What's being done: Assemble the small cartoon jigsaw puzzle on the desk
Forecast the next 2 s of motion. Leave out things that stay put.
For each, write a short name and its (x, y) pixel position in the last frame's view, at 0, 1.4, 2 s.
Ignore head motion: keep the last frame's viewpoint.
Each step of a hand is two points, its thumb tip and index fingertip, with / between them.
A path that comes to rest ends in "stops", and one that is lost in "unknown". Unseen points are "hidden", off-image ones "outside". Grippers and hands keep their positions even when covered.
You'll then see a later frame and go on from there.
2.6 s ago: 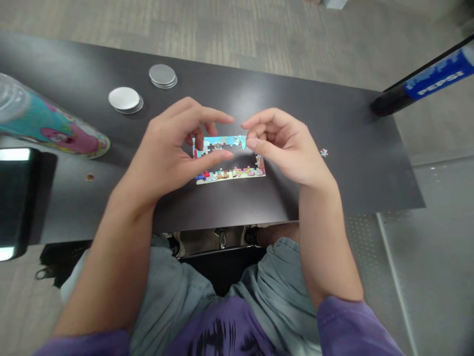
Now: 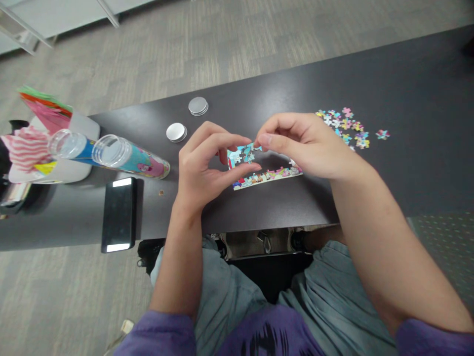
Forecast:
teal jigsaw piece: (249, 152) (238, 167) (236, 169)
left hand: (265, 169)/(248, 144) (235, 173)/(226, 164) (234, 170)/(226, 167)
right hand: (241, 142)/(259, 148) (239, 166)/(238, 163) (237, 170)/(240, 169)

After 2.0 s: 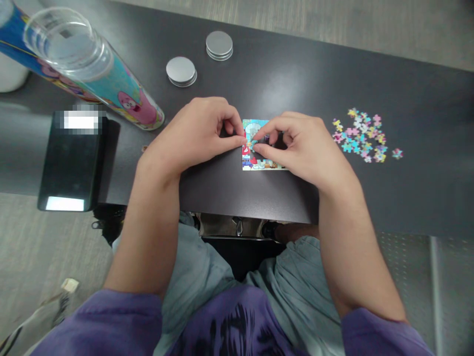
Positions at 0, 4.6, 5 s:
pale blue and white jigsaw piece: hidden (348, 131) (292, 139)
left hand: (246, 146)/(238, 140) (258, 120)/(242, 120) (254, 123)/(244, 124)
right hand: (250, 148)/(255, 147) (346, 140)/(345, 130) (288, 136)/(288, 131)

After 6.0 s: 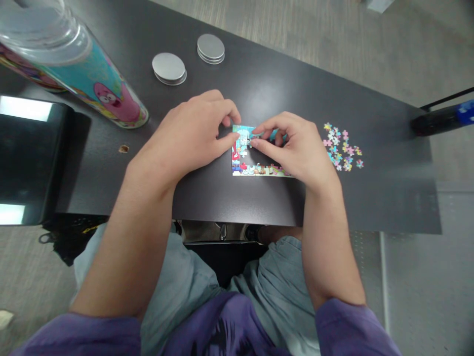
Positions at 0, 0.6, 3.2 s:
right hand: (252, 141)/(251, 139) (260, 131)/(264, 130) (342, 170)/(347, 169)

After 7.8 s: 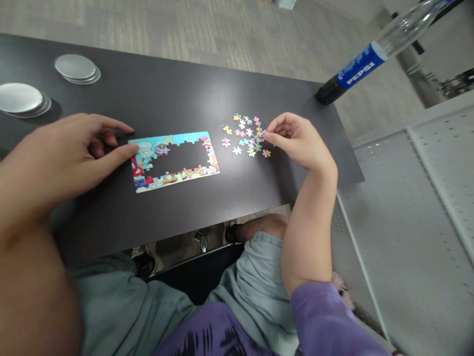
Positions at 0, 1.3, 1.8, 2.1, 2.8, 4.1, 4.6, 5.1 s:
purple jigsaw piece: (262, 134) (174, 154) (181, 148) (182, 148) (179, 148) (170, 148) stops
left hand: (132, 138)/(129, 133) (163, 166)/(160, 148) (157, 163)/(153, 147) (156, 163)/(154, 148) (136, 144)/(147, 147) unknown
right hand: (257, 139)/(268, 133) (116, 157)/(161, 141) (156, 150)/(172, 133) (165, 145)/(172, 136) (166, 149)/(171, 148) (268, 119)/(265, 118) (277, 140)/(280, 137) (271, 149)/(277, 143)

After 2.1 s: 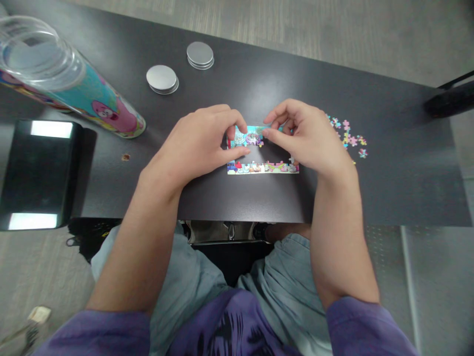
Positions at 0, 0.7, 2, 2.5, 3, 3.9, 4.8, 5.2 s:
purple jigsaw piece: (259, 140) (257, 140) (249, 139) stops
red and teal jigsaw piece: (363, 153) (363, 153) (363, 153) (363, 153) (360, 154) (246, 144) (241, 149) (235, 156)
left hand: (241, 151)/(243, 136) (233, 130)/(236, 135) unknown
right hand: (256, 136)/(266, 128) (257, 140)/(262, 140) (361, 126)/(357, 123) (362, 151)/(368, 149) (351, 160)/(363, 154) (236, 147)/(253, 137) (235, 160)/(248, 136) (232, 163)/(237, 150)

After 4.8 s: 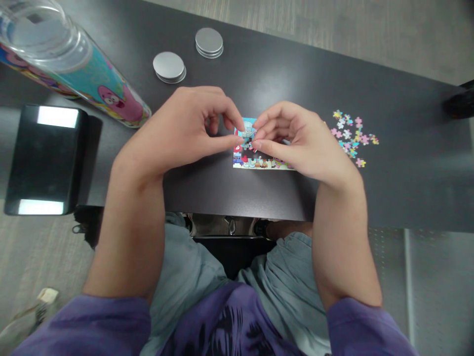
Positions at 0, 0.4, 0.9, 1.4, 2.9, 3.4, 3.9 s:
red and teal jigsaw piece: (248, 143) (242, 150) (242, 151) (244, 150) (233, 150) stops
left hand: (240, 142)/(240, 138) (240, 150)/(232, 139) stops
right hand: (242, 154)/(257, 130) (239, 157)/(244, 144) (239, 152)/(241, 144) (246, 145)/(246, 141) (368, 141)/(370, 130) (351, 147)/(358, 143) (347, 158)/(351, 153)

